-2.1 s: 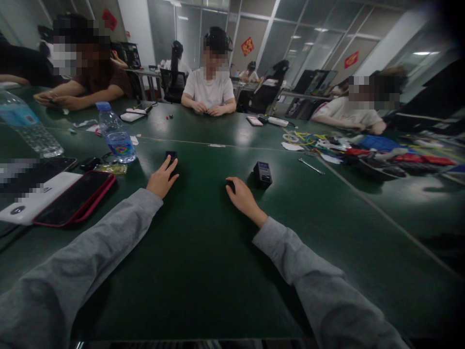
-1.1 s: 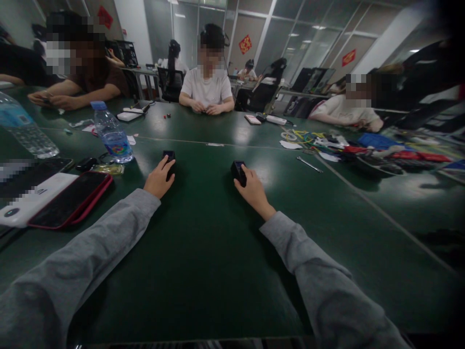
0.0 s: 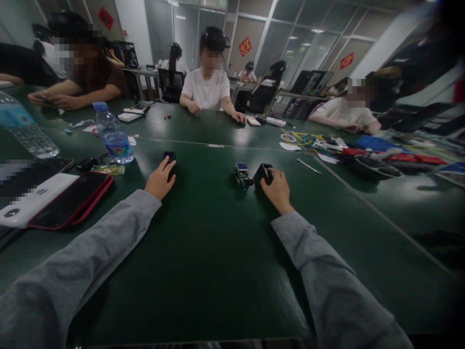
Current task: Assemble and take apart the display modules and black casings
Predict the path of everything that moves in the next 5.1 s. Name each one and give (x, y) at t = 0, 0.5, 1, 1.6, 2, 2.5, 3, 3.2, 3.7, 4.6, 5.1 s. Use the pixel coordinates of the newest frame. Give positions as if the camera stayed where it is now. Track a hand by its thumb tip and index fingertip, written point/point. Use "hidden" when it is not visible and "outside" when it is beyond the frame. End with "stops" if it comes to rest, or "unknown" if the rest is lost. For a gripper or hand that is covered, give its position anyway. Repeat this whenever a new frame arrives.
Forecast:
black casing with window: (264, 174) (264, 174) (263, 174) (263, 174) (263, 174) (263, 173) (250, 167) (246, 169) stops
right hand: (264, 179)/(270, 169) (264, 178)/(271, 169) (264, 178)/(270, 169) (264, 179)/(270, 170) (263, 178)/(269, 170) (263, 178)/(269, 168) (251, 174)/(256, 162) (244, 177)/(248, 164) (239, 183)/(244, 167) stops

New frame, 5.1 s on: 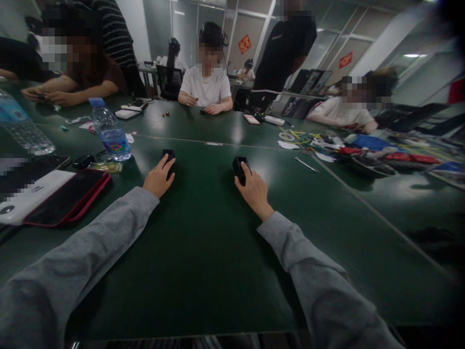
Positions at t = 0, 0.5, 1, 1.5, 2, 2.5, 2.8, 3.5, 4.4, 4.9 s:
black casing with window: (240, 168) (254, 162) (256, 171) (258, 172) (256, 171) (257, 171) (262, 167) (239, 169) stops
black casing with window: (168, 158) (167, 158) (168, 158) (167, 158) (168, 159) (170, 159) (174, 162) (175, 162) (173, 155) (158, 152)
left hand: (174, 174)/(175, 159) (174, 174)/(175, 159) (174, 174)/(175, 159) (174, 174)/(174, 159) (174, 174)/(175, 159) (176, 173)/(176, 161) (180, 175)/(181, 164) (180, 175)/(181, 163) (177, 171)/(176, 155) (163, 163)/(161, 148)
right hand: (238, 178)/(244, 163) (251, 172)/(260, 156) (256, 177)/(262, 166) (259, 174)/(268, 163) (255, 176)/(263, 164) (256, 178)/(261, 166) (258, 174)/(266, 163) (236, 178)/(241, 166) (241, 175)/(247, 161) (242, 174)/(247, 162)

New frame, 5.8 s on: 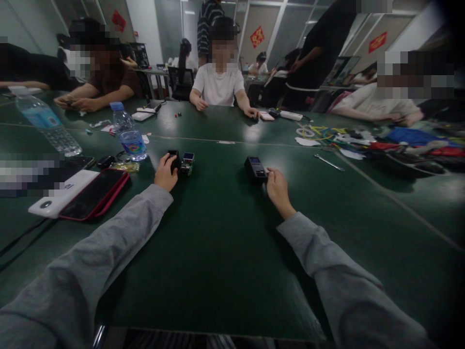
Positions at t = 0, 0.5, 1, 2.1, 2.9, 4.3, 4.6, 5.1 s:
black casing with window: (255, 170) (255, 170) (255, 170) (255, 169) (254, 168) (254, 168) (251, 169) (245, 171)
black casing with window: (172, 160) (179, 151) (190, 152) (187, 162) (190, 163) (170, 150) stops
left hand: (176, 169)/(176, 157) (183, 165)/(182, 150) (197, 170)/(196, 155) (192, 173)/(191, 164) (201, 176)/(193, 163) (178, 166)/(178, 154) (189, 171)/(192, 166) (176, 158)/(175, 146)
right hand: (272, 171)/(266, 169) (272, 171)/(266, 169) (272, 171)/(265, 169) (251, 177)/(258, 162) (252, 176)/(257, 164) (253, 179)/(256, 165) (253, 180)/(254, 165) (249, 182)/(248, 168)

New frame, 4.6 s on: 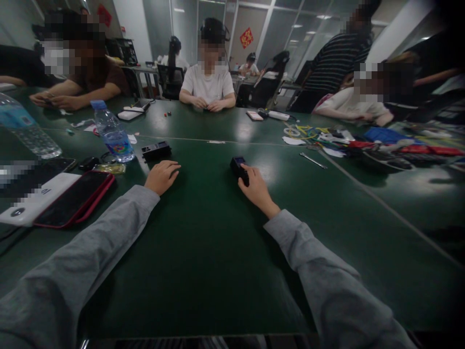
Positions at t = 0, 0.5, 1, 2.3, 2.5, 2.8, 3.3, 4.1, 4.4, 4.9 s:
black casing with window: (239, 169) (233, 171) (234, 171) (220, 172) (220, 172) (232, 162) (236, 164) (234, 167) (241, 158) (219, 173)
left hand: (177, 171)/(180, 166) (164, 158)/(163, 146) (182, 168)/(183, 160) (234, 227)/(226, 227) stops
right hand: (241, 179)/(242, 165) (237, 182)/(236, 167) (238, 182)/(236, 167) (225, 183)/(221, 168) (225, 183)/(222, 167) (235, 173)/(236, 158) (240, 173)/(239, 160) (237, 175)/(235, 163) (242, 166)/(243, 154) (224, 182)/(219, 167)

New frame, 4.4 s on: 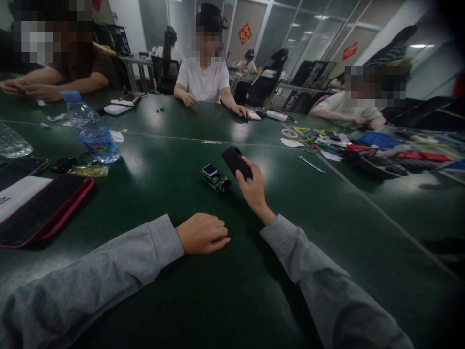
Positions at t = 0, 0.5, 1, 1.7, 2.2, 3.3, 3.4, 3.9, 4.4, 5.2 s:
black casing with window: (237, 163) (213, 178) (213, 178) (210, 180) (211, 177) (228, 172) (228, 172) (228, 172) (233, 165) (209, 181)
left hand: (227, 241)/(218, 241) (228, 241)/(218, 240) (201, 181)/(202, 184) (186, 179)/(186, 170) stops
right hand: (238, 172)/(240, 159) (218, 189)/(213, 172) (217, 190)/(213, 172) (215, 193)/(211, 174) (216, 191)/(213, 172) (232, 181)/(231, 166) (231, 181)/(231, 166) (231, 181)/(231, 166) (235, 175)/(239, 160) (215, 193)/(210, 176)

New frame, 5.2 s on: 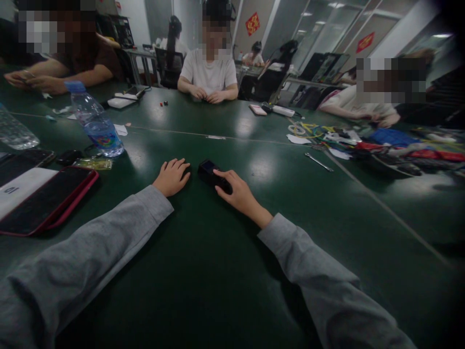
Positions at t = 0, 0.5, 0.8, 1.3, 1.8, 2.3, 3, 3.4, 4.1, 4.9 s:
black casing with window: (213, 175) (211, 176) (211, 175) (210, 175) (215, 169) (229, 160) (230, 168) (231, 167) (223, 159) (210, 173)
right hand: (218, 188)/(214, 171) (214, 191)/(212, 170) (213, 191)/(212, 169) (214, 190)/(213, 169) (219, 185)/(219, 164) (233, 174)/(236, 156) (234, 177)/(236, 161) (234, 177)/(236, 161) (226, 175)/(232, 156) (213, 188)/(212, 169)

